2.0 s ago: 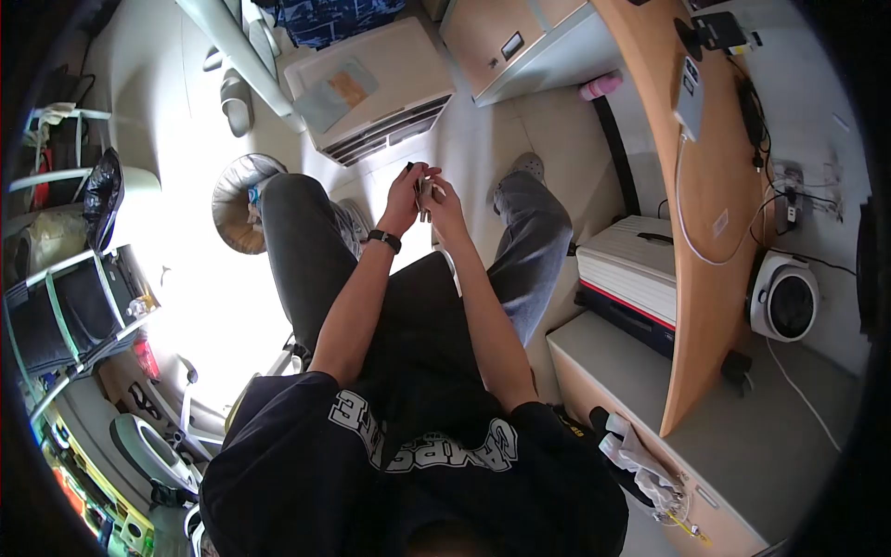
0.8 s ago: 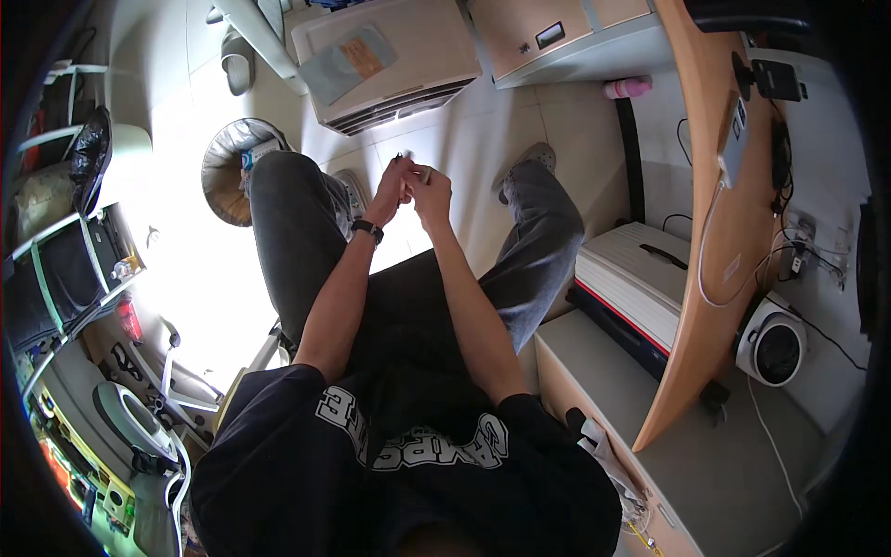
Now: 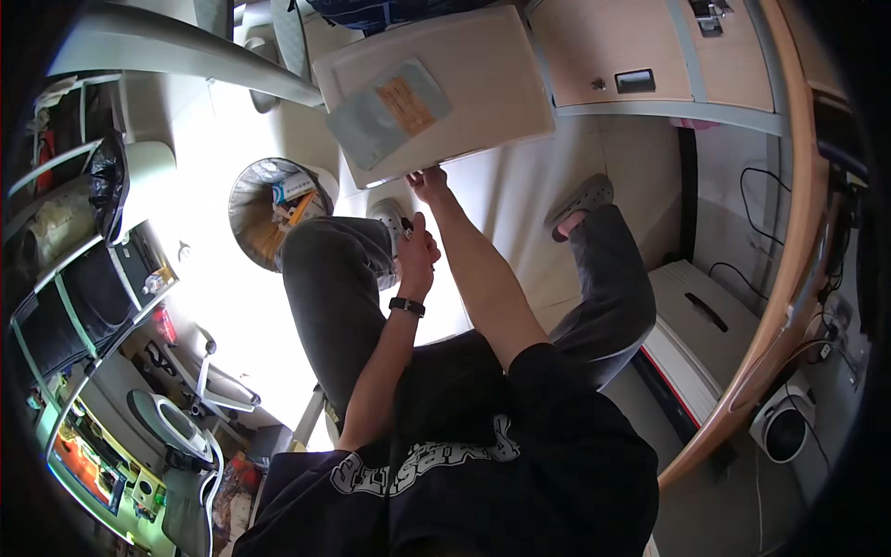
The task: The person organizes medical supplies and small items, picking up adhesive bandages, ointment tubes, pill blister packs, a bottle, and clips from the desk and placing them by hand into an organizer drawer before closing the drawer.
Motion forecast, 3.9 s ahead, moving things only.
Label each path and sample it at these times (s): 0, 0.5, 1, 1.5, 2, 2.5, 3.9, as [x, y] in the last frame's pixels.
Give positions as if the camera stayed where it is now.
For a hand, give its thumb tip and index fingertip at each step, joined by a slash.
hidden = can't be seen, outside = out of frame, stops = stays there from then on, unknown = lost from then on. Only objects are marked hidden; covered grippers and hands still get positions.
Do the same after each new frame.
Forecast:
bunch of small metal clips: [409, 228] [407, 232] [407, 205] [429, 200] [442, 200] [435, 192] hidden
small clear drawer with pill packs: [415, 174] [425, 174] [432, 185] [432, 189] [432, 189] [432, 189] [402, 174]
left hand: [419, 217]/[420, 237] [406, 211]/[414, 223] [413, 194]/[419, 200] [438, 206]/[436, 199] [438, 210]/[447, 196] [422, 200]/[431, 184] [417, 191]/[418, 175]
right hand: [424, 157]/[419, 155] [431, 157]/[428, 158] [443, 195]/[441, 190] [525, 241]/[522, 232] [533, 269]/[530, 261] [528, 264]/[523, 255] [514, 284]/[517, 269]

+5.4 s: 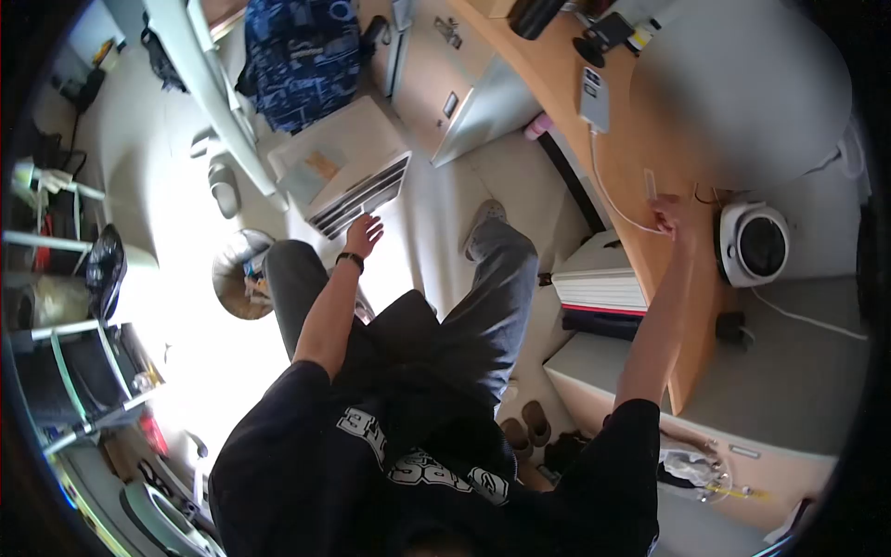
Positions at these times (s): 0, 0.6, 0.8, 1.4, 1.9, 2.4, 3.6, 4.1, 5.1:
small translucent flat case: [650, 184] [657, 173] [606, 169] [405, 211] [382, 215] [384, 221] hidden hidden hidden
wide drawer with medicine bottles: [362, 206] [364, 200] [364, 202] [372, 217] [372, 223] [372, 223] [372, 223] [368, 230] [366, 198]
gray pouch with adhesive bandages: [312, 174] [312, 174] [312, 174] [312, 174] [312, 174] [312, 174] [310, 175] [358, 170] [420, 241]
left hand: [367, 217]/[369, 214] [357, 208]/[359, 201] [355, 208]/[356, 202] [381, 249]/[381, 241] [376, 261]/[381, 252] [378, 261]/[382, 252] [382, 261]/[388, 254] [382, 252]/[385, 247] [367, 197]/[372, 196]
right hand: [651, 201]/[658, 209] [655, 194]/[657, 191] [583, 200]/[589, 183] [405, 224]/[403, 229] [390, 224]/[394, 225] [388, 226]/[392, 229] [313, 173]/[337, 148] [371, 164]/[374, 160] [445, 232]/[437, 226]

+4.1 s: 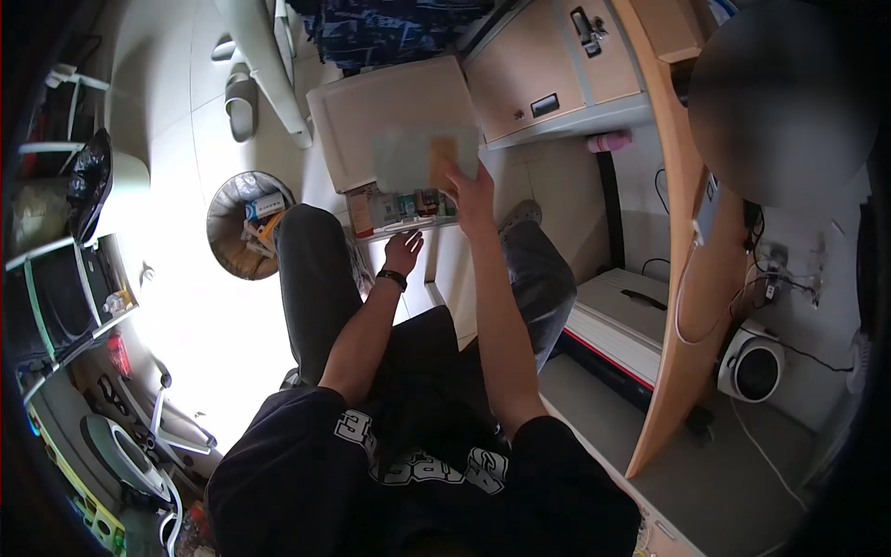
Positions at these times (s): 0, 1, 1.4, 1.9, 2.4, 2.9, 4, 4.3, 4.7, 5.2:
wide drawer with medicine bottles: [402, 209] [421, 180] stops
gray pouch with adhesive bandages: [425, 157] [469, 257] [463, 258] [464, 261] [454, 258] [423, 203] hidden hidden hidden hidden
wide drawer with tubes and packets: [408, 167] [408, 167] [408, 165] [410, 168] [416, 196] [422, 208] [422, 196] [416, 179] [413, 173] [412, 170]
left hand: [412, 238]/[416, 232] [418, 179]/[422, 177] [402, 170]/[406, 165] [398, 168]/[402, 165] [423, 240]/[425, 229] [420, 249]/[426, 236] [418, 233]/[419, 219] [398, 198]/[401, 185] [392, 180]/[398, 174] [395, 173]/[401, 166]
right hand: [449, 164]/[452, 156] [500, 262]/[492, 249] [494, 264]/[485, 250] [491, 270]/[488, 259] [482, 266]/[483, 257] [444, 212]/[445, 208] [485, 280]/[485, 271] stops

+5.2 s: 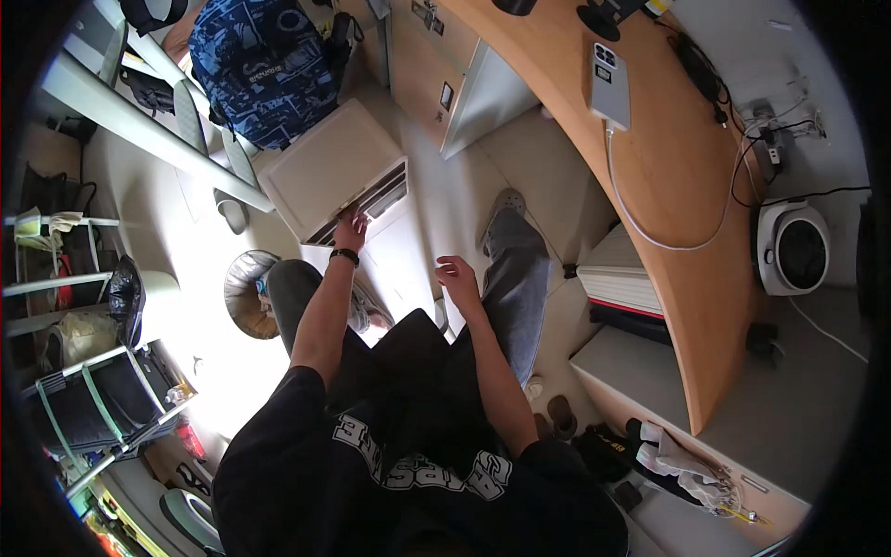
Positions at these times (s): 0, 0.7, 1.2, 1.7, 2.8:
small clear drawer with dark items: hidden [394, 207] [394, 213] [395, 217] [409, 229]
left hand: [347, 212]/[352, 204] [347, 218]/[351, 183] stops
right hand: [437, 268]/[438, 261] [410, 257]/[409, 257] [393, 219]/[394, 216] [392, 200]/[387, 196] [416, 222]/[413, 217]

